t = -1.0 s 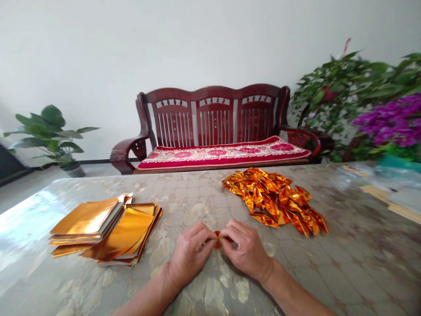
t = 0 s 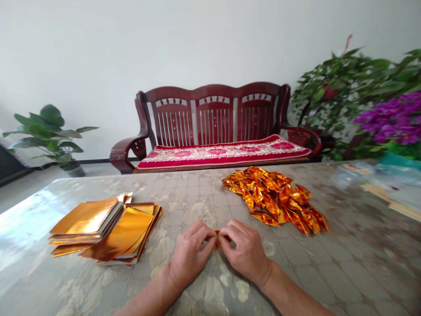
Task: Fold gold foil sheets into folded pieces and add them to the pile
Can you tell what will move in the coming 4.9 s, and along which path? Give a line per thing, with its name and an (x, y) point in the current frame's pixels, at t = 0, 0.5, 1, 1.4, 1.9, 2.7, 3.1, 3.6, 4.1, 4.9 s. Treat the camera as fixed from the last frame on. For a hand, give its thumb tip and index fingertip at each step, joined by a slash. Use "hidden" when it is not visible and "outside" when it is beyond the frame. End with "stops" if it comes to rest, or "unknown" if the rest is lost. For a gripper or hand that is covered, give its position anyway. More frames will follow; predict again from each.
left hand: (213, 236)/(215, 242) (213, 239)/(216, 246) (209, 237)/(212, 243) (204, 236)/(213, 239) (206, 249)/(225, 239) (209, 244)/(217, 244) (210, 239)/(217, 241) (208, 240)/(213, 244) (206, 236)/(209, 240) (206, 234)/(213, 230)
right hand: (225, 233)/(223, 240) (224, 237)/(222, 246) (225, 249)/(216, 240) (230, 237)/(220, 240) (230, 238)/(222, 241) (226, 241)/(219, 242) (222, 244)/(216, 243) (221, 243)/(216, 246) (227, 234)/(218, 237) (223, 236)/(216, 230)

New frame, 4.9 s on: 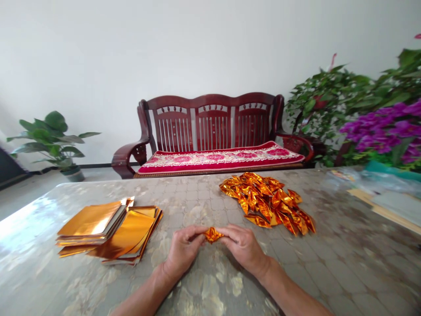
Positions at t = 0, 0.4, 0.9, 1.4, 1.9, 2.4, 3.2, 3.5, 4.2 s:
left hand: (204, 235)/(210, 231) (204, 234)/(209, 232) (203, 235)/(208, 233) (203, 234)/(208, 236) (201, 235)/(204, 225) (205, 241)/(205, 229) (203, 236)/(211, 236) (201, 234)/(206, 236) (202, 231)/(204, 233)
right hand: (219, 236)/(212, 231) (217, 237)/(212, 231) (219, 238)/(213, 233) (219, 239)/(213, 239) (226, 235)/(218, 224) (223, 234)/(220, 237) (225, 233)/(221, 235) (225, 232)/(221, 235) (228, 228)/(222, 233)

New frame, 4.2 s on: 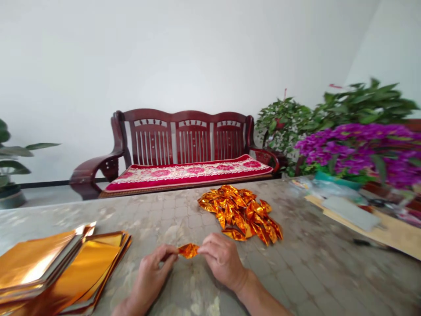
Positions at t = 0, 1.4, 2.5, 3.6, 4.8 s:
folded gold foil piece: (189, 251) (252, 219) hidden hidden hidden
gold foil sheet with white back: (80, 274) (80, 274) (80, 274) (86, 263) (74, 272)
left hand: (177, 254)/(179, 257) (177, 256)/(183, 258) (162, 244)/(169, 238) (109, 263)/(109, 253) (98, 260)/(100, 268)
right hand: (204, 247)/(198, 254) (252, 215)/(248, 214) (206, 257)/(196, 264) (205, 253)/(198, 261) (207, 252)/(200, 260)

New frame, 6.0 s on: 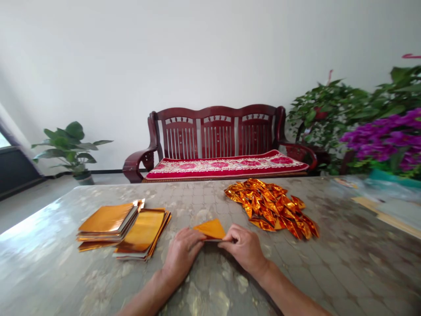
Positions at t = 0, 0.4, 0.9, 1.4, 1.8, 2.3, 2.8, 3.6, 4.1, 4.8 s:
gold foil sheet with white back: (210, 230) (210, 229) (212, 234) (216, 233) (216, 234) (218, 229) (214, 240) (214, 241) (213, 249) (217, 231)
gold foil sheet: hidden hidden (203, 227) (203, 227) (204, 226) (202, 226) (159, 205) (149, 220) (144, 230) (144, 230)
left hand: (204, 242)/(208, 240) (202, 240)/(205, 237) (198, 236)/(202, 237) (198, 237)/(203, 235) (197, 237)/(203, 235) (195, 235)/(200, 234) (148, 214)/(152, 211) unknown
right hand: (220, 242)/(226, 245) (222, 240)/(219, 245) (223, 236)/(225, 250) (223, 234)/(231, 250) (222, 237)/(228, 246) (229, 229)/(232, 242) (239, 241)/(227, 242) (239, 237)/(228, 239) (234, 239)/(228, 249) (227, 238)/(222, 229)

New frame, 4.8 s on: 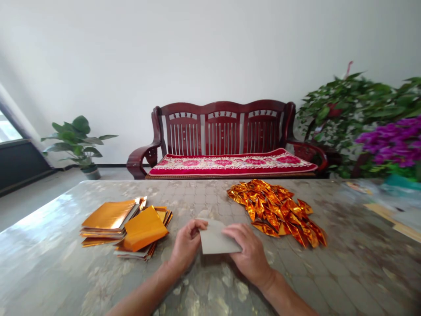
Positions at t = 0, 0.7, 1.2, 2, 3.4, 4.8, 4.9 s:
gold foil sheet with white back: (218, 238) (218, 233) (216, 234) (213, 228) (213, 225) stops
left hand: (203, 232)/(203, 230) (209, 249)/(209, 254) (206, 247)/(202, 256) (202, 242)/(201, 249) (200, 237)/(198, 243) stops
right hand: (228, 243)/(223, 233) (230, 250)/(225, 241) (228, 246)/(229, 253) (225, 243)/(226, 247) (227, 235)/(231, 243) stops

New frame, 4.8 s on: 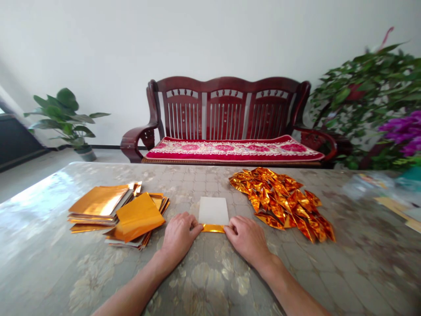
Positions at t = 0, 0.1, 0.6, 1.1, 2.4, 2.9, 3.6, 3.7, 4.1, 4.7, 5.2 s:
left hand: (201, 225)/(195, 231) (201, 225)/(195, 231) (202, 225)/(205, 224) (208, 242)/(215, 234) (209, 232)/(210, 231) (209, 230)/(208, 230) (205, 228)/(206, 231) (204, 222)/(206, 226) (211, 219)/(208, 222) (207, 234)/(210, 224) (206, 230)/(205, 236)
right hand: (230, 225)/(234, 233) (231, 225)/(234, 233) (230, 225)/(232, 231) (220, 235)/(216, 232) (231, 225)/(231, 231) (227, 226)/(228, 230) (229, 222)/(228, 227) (229, 222)/(226, 223) (216, 241)/(215, 220) (225, 227)/(216, 223) (223, 232)/(222, 234)

